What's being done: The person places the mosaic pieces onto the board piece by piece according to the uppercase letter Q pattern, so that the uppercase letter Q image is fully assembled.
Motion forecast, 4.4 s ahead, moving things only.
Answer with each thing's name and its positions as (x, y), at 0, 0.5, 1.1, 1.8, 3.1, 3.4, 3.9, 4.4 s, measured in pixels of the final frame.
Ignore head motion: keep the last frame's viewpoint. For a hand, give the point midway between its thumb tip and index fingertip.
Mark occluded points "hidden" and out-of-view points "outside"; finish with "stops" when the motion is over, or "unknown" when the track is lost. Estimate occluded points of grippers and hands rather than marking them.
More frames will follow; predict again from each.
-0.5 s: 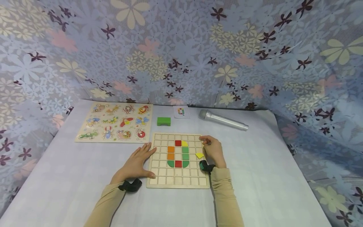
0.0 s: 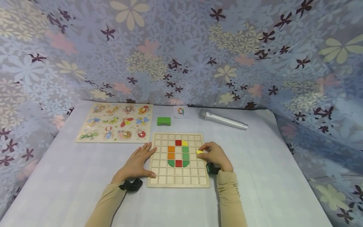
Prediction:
yellow quarter-circle mosaic piece: (199, 152) (200, 143) (179, 139) (171, 143) stops
small blue mosaic piece: hidden hidden hidden (211, 170) (211, 170) (211, 170) (211, 169) (204, 168)
right hand: (203, 152) (206, 141) (185, 136) (174, 142) (189, 145) (220, 158) (214, 167) (215, 166)

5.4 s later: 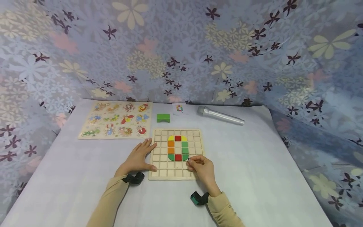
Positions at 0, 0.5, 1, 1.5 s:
right hand: (195, 159) (192, 163) stops

